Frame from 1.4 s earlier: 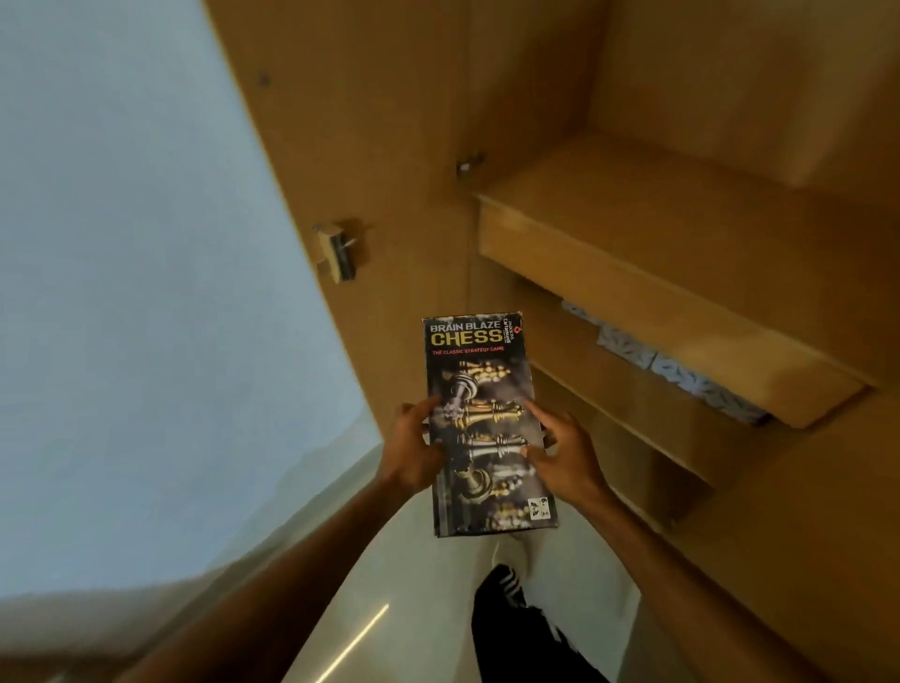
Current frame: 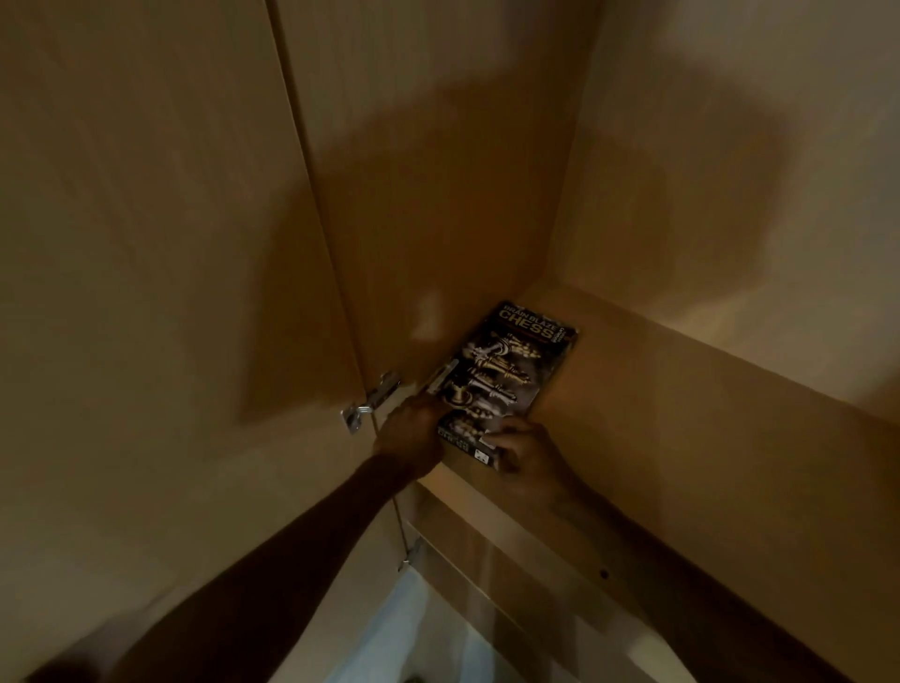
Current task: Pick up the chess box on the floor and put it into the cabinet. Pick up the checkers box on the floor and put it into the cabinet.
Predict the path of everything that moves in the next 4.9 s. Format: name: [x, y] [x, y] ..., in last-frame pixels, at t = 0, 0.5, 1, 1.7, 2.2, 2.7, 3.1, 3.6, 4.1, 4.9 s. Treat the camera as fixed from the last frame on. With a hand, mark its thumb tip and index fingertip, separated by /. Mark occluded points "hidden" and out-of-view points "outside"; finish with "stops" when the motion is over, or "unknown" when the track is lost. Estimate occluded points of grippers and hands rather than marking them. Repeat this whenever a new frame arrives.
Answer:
left hand: [429, 436]/[454, 404] [430, 439]/[435, 414] outside unknown
right hand: [499, 464]/[483, 441] [489, 453]/[476, 423] outside unknown

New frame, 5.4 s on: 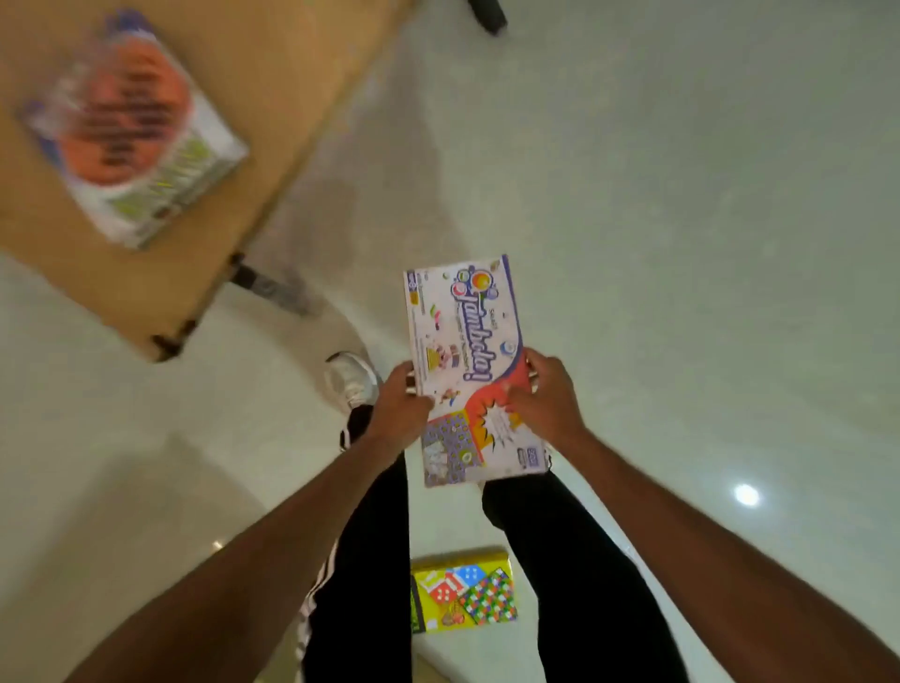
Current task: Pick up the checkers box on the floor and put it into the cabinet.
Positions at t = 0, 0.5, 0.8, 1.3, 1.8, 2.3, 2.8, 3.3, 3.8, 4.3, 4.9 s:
white Tambola game box: [471, 369] outside outside outside outside outside outside outside outside outside hidden
left hand: [432, 407]/[426, 372] outside outside outside outside outside outside outside outside outside outside
right hand: [510, 396]/[506, 371] outside outside outside outside outside outside outside outside outside outside

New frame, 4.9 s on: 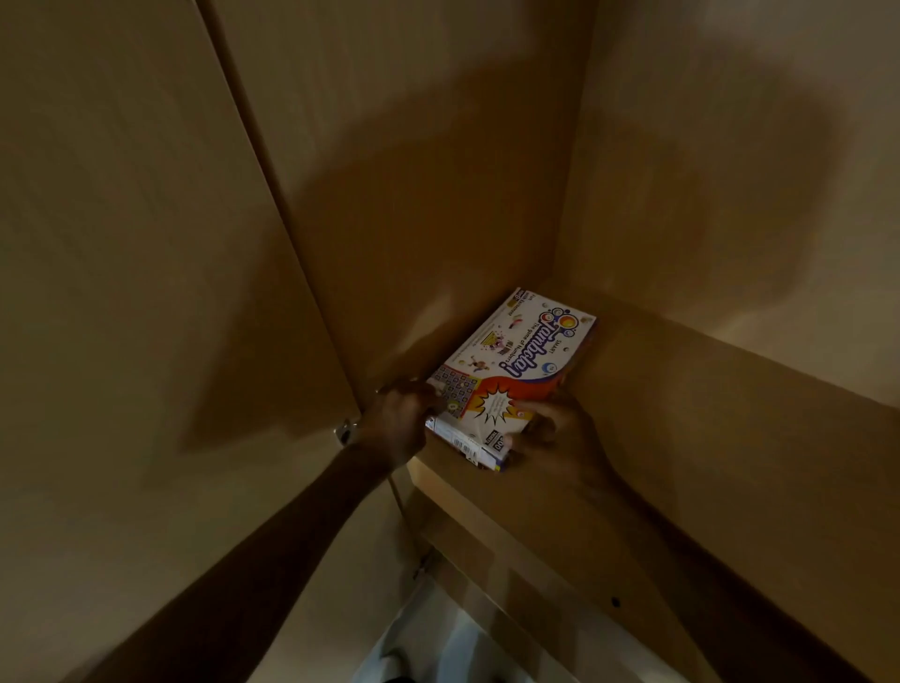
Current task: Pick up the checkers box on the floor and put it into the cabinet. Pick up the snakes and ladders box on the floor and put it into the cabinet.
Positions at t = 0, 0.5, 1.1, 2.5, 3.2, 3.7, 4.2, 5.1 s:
left hand: [422, 419]/[445, 407] [416, 440]/[434, 377] [316, 600]/[311, 546] unknown
right hand: [504, 440]/[513, 408] [483, 440]/[496, 406] [408, 566]/[407, 530] unknown

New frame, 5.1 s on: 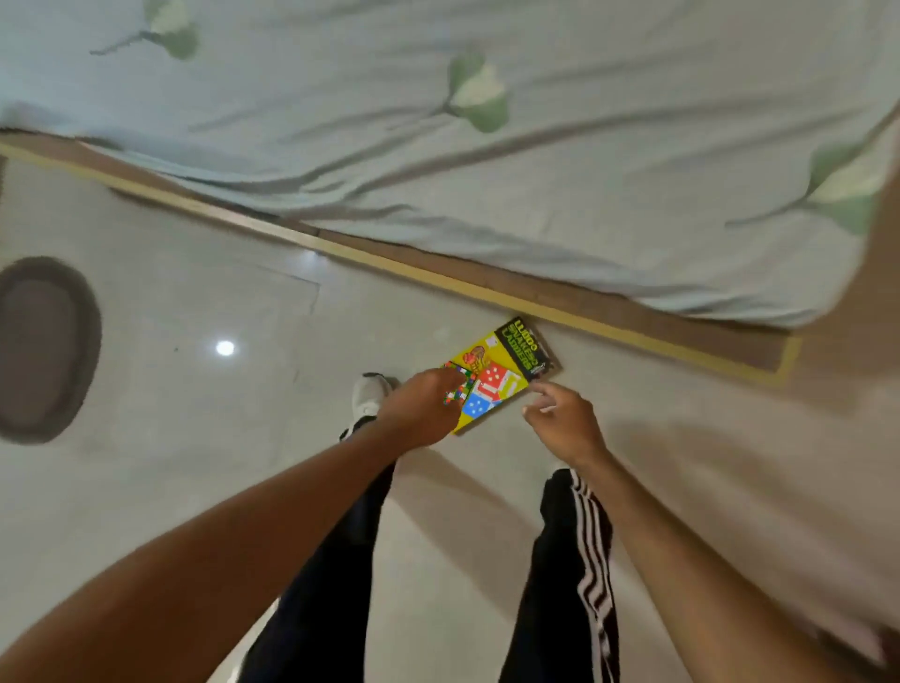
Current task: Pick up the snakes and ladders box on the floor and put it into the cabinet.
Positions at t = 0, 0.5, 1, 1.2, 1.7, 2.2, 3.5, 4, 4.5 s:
yellow Ludo snakes and ladders box: [492, 375] [490, 374] [523, 454] [606, 576] outside hidden hidden hidden hidden
left hand: [452, 406]/[460, 381] [469, 376]/[476, 360] [492, 459]/[503, 426] [552, 574]/[571, 511] outside unknown
right hand: [522, 411]/[524, 390] [480, 393]/[494, 386] [507, 479]/[534, 460] [580, 619]/[625, 585] outside unknown

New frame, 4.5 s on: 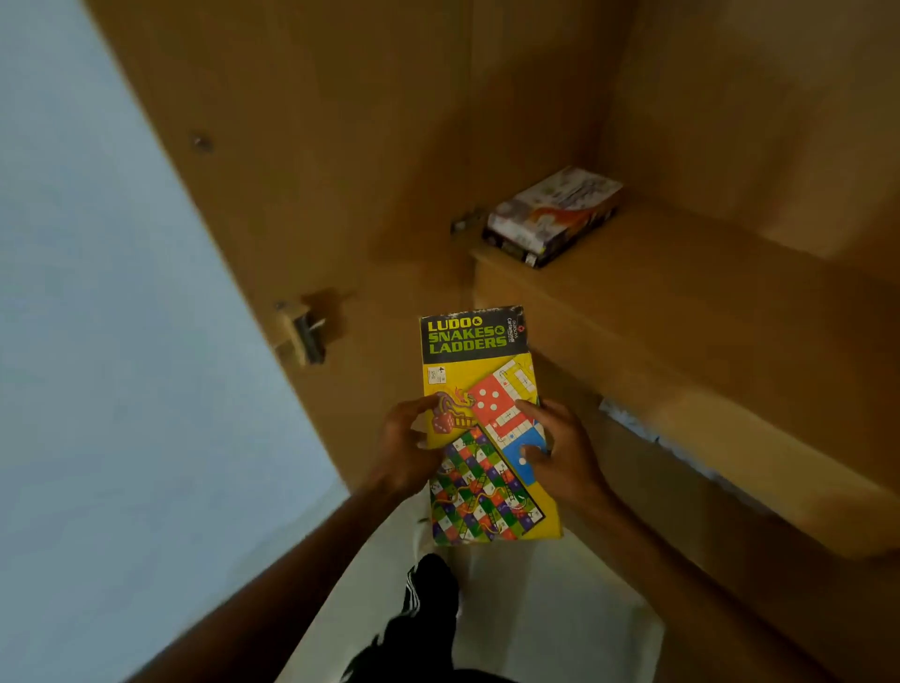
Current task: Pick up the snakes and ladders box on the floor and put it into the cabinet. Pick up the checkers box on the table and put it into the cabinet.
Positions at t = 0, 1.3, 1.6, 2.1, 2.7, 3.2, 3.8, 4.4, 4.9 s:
yellow Ludo snakes and ladders box: [487, 423] [581, 158] [583, 156] [594, 156] hidden hidden hidden hidden hidden
left hand: [460, 441]/[439, 400] [509, 216]/[524, 188] [519, 219]/[523, 192] [507, 311]/[502, 298] [300, 623]/[282, 604] outside unknown
right hand: [522, 447]/[519, 405] [566, 218]/[564, 204] [569, 219]/[563, 202] [553, 292]/[545, 281] [359, 529]/[335, 515] outside unknown

